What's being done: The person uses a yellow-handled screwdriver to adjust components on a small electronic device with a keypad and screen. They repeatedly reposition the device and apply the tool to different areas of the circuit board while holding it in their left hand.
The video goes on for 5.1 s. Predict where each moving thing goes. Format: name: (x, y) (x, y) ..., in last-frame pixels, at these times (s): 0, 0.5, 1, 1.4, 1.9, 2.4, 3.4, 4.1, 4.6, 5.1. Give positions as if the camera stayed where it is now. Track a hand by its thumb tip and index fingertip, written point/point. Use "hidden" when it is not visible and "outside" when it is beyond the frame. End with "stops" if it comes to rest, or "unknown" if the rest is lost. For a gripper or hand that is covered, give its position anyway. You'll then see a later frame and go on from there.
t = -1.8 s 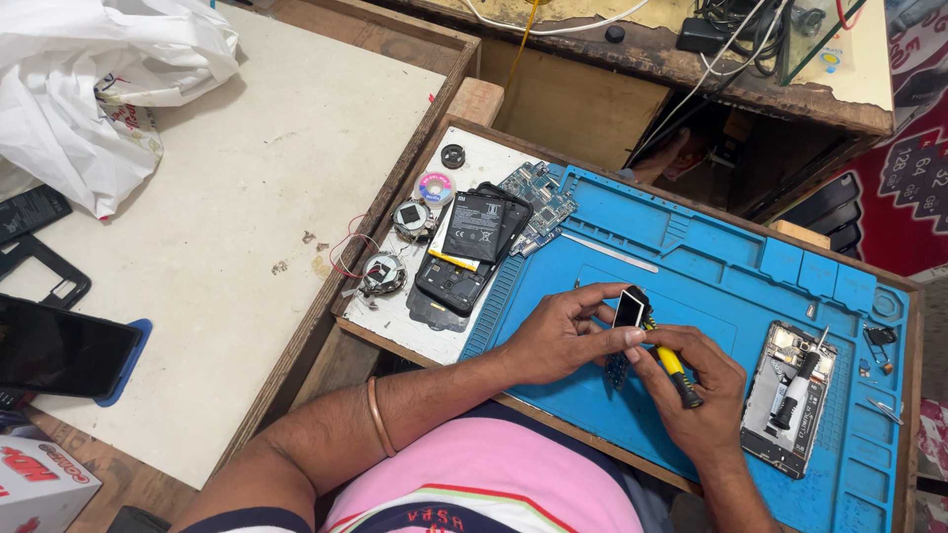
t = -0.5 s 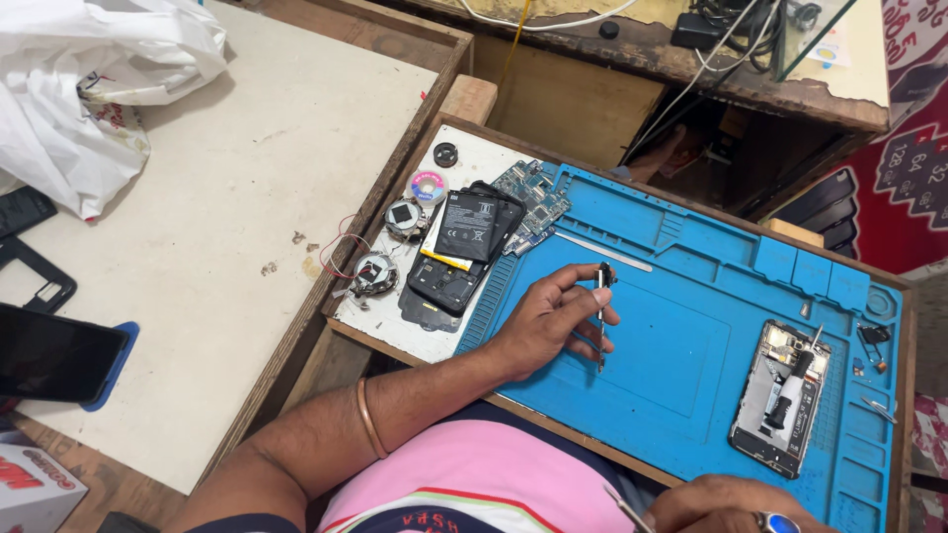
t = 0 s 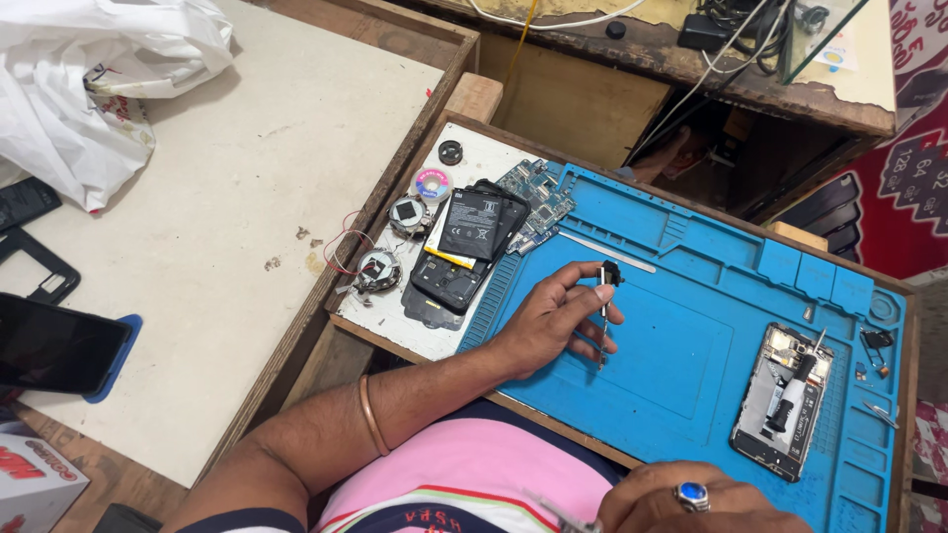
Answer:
keypad phone circuit board with screen: (606, 312) (608, 305) (622, 320) (630, 321) (631, 322) (626, 322) (624, 321) (624, 321) (614, 301) (624, 315)
yellow-handled screwdriver: (581, 526) (655, 349) (675, 341) (682, 338) (671, 336) (673, 340) (670, 340) (670, 340) (667, 341) (673, 337)
left hand: (603, 291)/(612, 271) (603, 290)/(610, 275) (619, 321)/(617, 277) (621, 323)/(626, 313) (616, 317)/(621, 317) (617, 320)/(623, 306) (620, 321)/(630, 316) (621, 322)/(630, 316) (610, 300)/(620, 296) (618, 317)/(624, 318)
right hand: outside/(644, 529) (602, 354)/(623, 339) (633, 334)/(643, 329) (643, 330)/(656, 323) (640, 328)/(639, 322) (648, 326)/(640, 328) (646, 326)/(635, 328) (646, 326)/(634, 326) (644, 326)/(631, 324) (648, 326)/(639, 318)

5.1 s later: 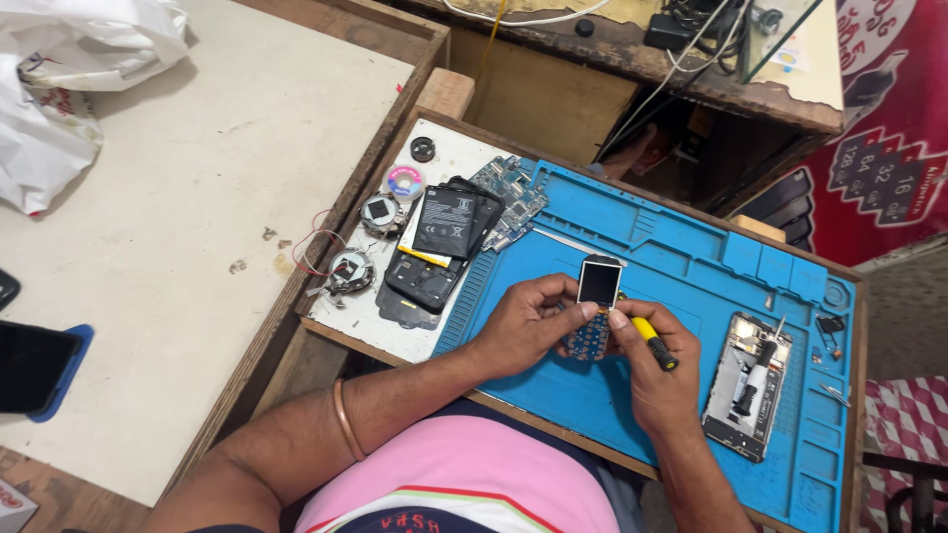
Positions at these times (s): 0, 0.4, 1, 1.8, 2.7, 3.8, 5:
keypad phone circuit board with screen: (594, 308) (595, 315) (597, 312) (589, 288) (572, 276) (574, 280) (568, 274)
yellow-handled screwdriver: (641, 327) (642, 330) (647, 329) (671, 318) (626, 355) (637, 353) (632, 350)
left hand: (588, 310)/(594, 311) (593, 313)/(590, 323) (594, 311)/(586, 322) (575, 283)/(582, 276) (559, 266)/(563, 267) (559, 267)/(564, 266) (566, 270)/(562, 259)
right hand: (617, 318)/(609, 309) (617, 318)/(607, 312) (620, 314)/(612, 316) (658, 308)/(643, 292) (606, 337)/(594, 312) (613, 335)/(601, 318) (606, 336)/(606, 312)

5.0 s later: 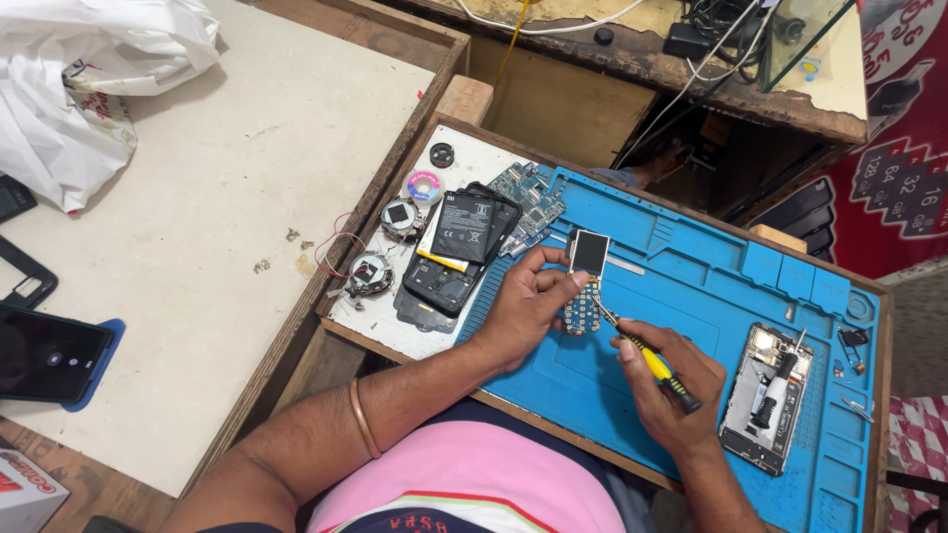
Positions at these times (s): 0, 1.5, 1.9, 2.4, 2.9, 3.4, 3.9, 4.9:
yellow-handled screwdriver: (650, 358) (684, 338) (682, 342) (682, 340) (673, 344) (659, 345) (668, 333) (658, 343)
left hand: (583, 277)/(580, 266) (589, 288)/(584, 267) (590, 288)/(595, 268) (587, 288)/(594, 271) (585, 284)/(596, 268) (584, 284)/(598, 266) (586, 287)/(599, 271) (586, 291)/(600, 274)
right hand: (624, 344)/(624, 320) (669, 321)/(654, 315) (671, 321)/(651, 322) (671, 319)/(651, 318) (654, 322)/(636, 320) (637, 327)/(622, 325) (650, 321)/(638, 313) (636, 328)/(625, 316)

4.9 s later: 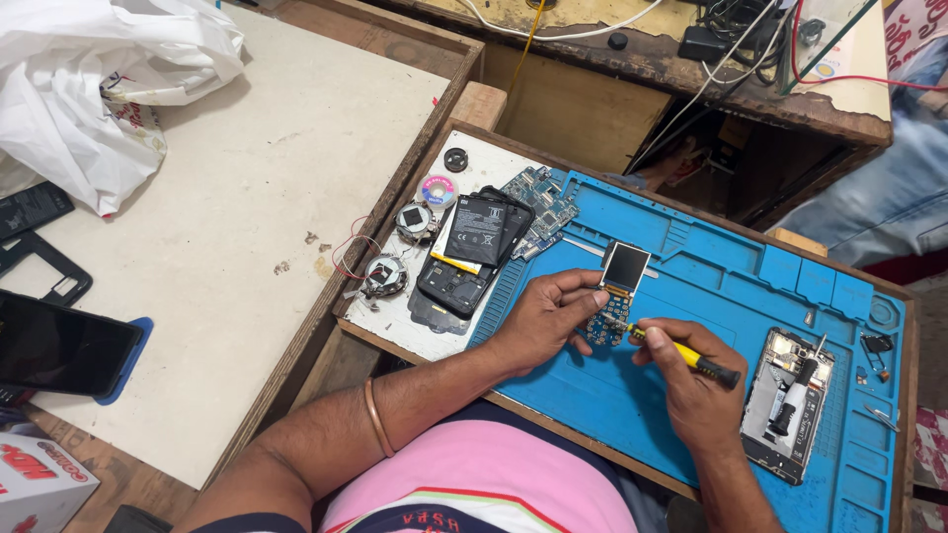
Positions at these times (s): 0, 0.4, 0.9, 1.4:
right hand: (652, 335)/(642, 324) (645, 338)/(634, 332) (649, 336)/(638, 332) (677, 333)/(663, 321)

